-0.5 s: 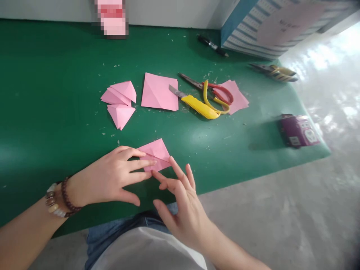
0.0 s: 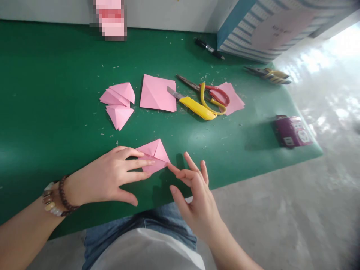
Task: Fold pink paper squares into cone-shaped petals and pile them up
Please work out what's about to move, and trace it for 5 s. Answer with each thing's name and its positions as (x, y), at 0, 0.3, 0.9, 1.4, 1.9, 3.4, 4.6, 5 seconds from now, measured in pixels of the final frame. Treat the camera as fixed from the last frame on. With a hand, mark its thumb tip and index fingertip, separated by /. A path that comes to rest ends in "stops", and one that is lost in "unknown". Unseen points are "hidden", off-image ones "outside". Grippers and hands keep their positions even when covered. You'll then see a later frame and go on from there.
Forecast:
pink folded paper petal: (154, 156) (155, 156) (153, 160) (152, 161) (162, 160) (152, 139) (150, 137) (142, 139)
left hand: (137, 201)/(152, 175) (135, 202)/(151, 177) (146, 188)/(153, 161) (142, 167)/(149, 157) (146, 167)/(138, 133) (144, 146)/(142, 133) (138, 136)/(134, 135) (134, 132)/(138, 142)
right hand: (175, 185)/(177, 182) (180, 178)/(179, 168) (167, 176)/(158, 167) (162, 165)/(157, 152) (168, 137)/(158, 127) (163, 136)/(157, 121) (165, 134)/(164, 113) (156, 140)/(141, 135)

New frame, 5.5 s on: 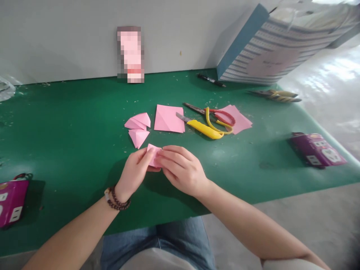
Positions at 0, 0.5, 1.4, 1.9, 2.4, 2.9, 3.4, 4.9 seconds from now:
pink folded paper petal: (154, 156) (160, 160) (163, 162) (164, 164) (162, 161) (163, 161) stops
left hand: (155, 146)/(162, 153) (154, 151)/(153, 160) (156, 155)/(158, 161) (159, 155)/(166, 160) (162, 160)/(163, 150) (163, 162)/(166, 153) (163, 160)/(162, 159) (154, 158)/(159, 150)
right hand: (165, 164)/(153, 164) (162, 164)/(159, 153) (166, 163)/(165, 149) (173, 161)/(165, 160) (171, 156)/(167, 154) (170, 160)/(166, 161) (172, 158)/(168, 148) (175, 155)/(166, 145)

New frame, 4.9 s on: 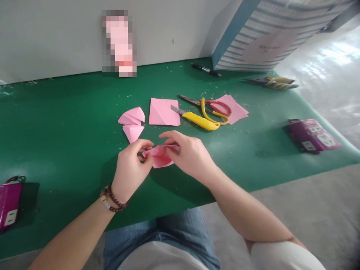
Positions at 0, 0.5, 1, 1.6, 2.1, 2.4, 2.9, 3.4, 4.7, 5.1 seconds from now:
pink folded paper petal: (161, 156) (157, 151) (157, 152) (156, 156) (154, 156) (157, 157) (158, 160) (157, 163) (157, 154) (160, 154)
left hand: (149, 153)/(153, 145) (147, 150)/(149, 142) (152, 150)/(150, 141) (151, 150)/(150, 145) (150, 151)/(149, 145) (149, 153)/(152, 152) (152, 157)/(157, 150) (153, 155)/(155, 153) (154, 153)/(157, 146) (156, 157)/(160, 148)
right hand: (171, 149)/(161, 139) (167, 149)/(161, 130) (168, 151)/(158, 135) (167, 148)/(157, 143) (169, 149)/(161, 155) (158, 147)/(171, 151) (159, 149)/(158, 151) (165, 155)/(158, 153) (157, 151)/(154, 150) (164, 149)/(158, 147)

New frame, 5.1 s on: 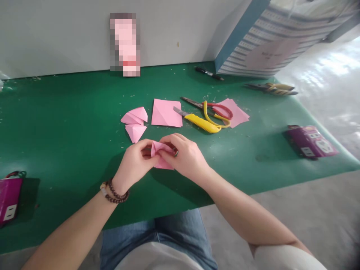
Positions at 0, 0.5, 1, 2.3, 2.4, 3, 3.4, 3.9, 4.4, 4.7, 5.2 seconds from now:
pink folded paper petal: (162, 154) (156, 149) (159, 154) (158, 157) (157, 157) (156, 154) (156, 156) (153, 155) (154, 154) (159, 147) (159, 153)
left hand: (158, 157)/(162, 148) (148, 148)/(152, 142) (162, 150)/(162, 152) (161, 151)/(166, 147) (161, 148)/(167, 147) (158, 152)/(160, 144) (155, 155)/(158, 148) (156, 152)/(158, 150) (156, 151)/(157, 147) (157, 148)/(159, 151) (157, 147)/(158, 155)
right hand: (166, 149)/(160, 147) (161, 154)/(162, 140) (170, 147)/(164, 132) (169, 153)/(162, 152) (168, 154)/(162, 153) (165, 150)/(165, 151) (163, 154)/(162, 154) (160, 156)/(158, 156) (161, 153)/(159, 152) (166, 147)/(163, 148) (165, 149)/(162, 152)

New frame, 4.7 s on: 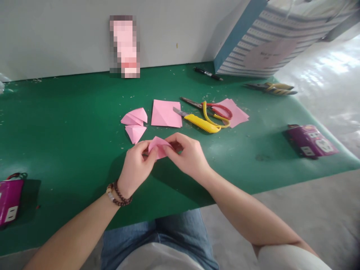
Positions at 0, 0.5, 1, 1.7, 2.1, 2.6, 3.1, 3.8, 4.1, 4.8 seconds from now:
pink folded paper petal: (159, 147) (159, 154) (159, 161) (157, 157) (158, 159) (158, 159) (154, 152) (134, 132) (134, 133) (134, 129)
left hand: (157, 149)/(159, 152) (157, 147)/(158, 155) (158, 149)/(159, 150) (152, 147)/(155, 151) (156, 148)/(157, 153) (159, 148)/(159, 150) (152, 149)/(161, 146) (129, 131)/(130, 125) (132, 134)/(133, 127) (136, 137)/(122, 119)
right hand: (165, 147)/(163, 148) (165, 150)/(162, 152) (164, 150)/(162, 154) (168, 147)/(163, 143) (164, 149)/(165, 149) (165, 147)/(164, 148) (161, 156)/(162, 150) (140, 135)/(136, 135) (142, 131)/(137, 132) (141, 116)/(131, 105)

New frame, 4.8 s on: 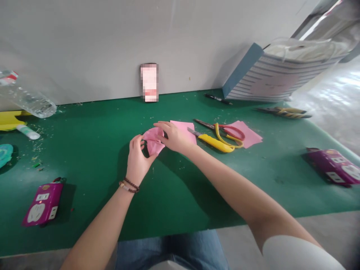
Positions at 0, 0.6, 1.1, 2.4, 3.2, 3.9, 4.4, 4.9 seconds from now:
pink paper square: hidden hidden (184, 152) (191, 153) (187, 185) (185, 179) stops
left hand: (156, 153)/(146, 137) (165, 162)/(158, 174) (175, 167)/(166, 167) (184, 180)/(183, 167) (175, 197)/(176, 203) (175, 187)/(183, 179) (169, 189)/(185, 181) (173, 188)/(184, 181)
right hand: (161, 134)/(153, 125) (186, 142)/(184, 145) (200, 158)/(197, 158) (210, 158)/(203, 156) (200, 194)/(198, 195) (196, 177)/(196, 177) (196, 173)/(191, 175) (195, 174)/(190, 175)

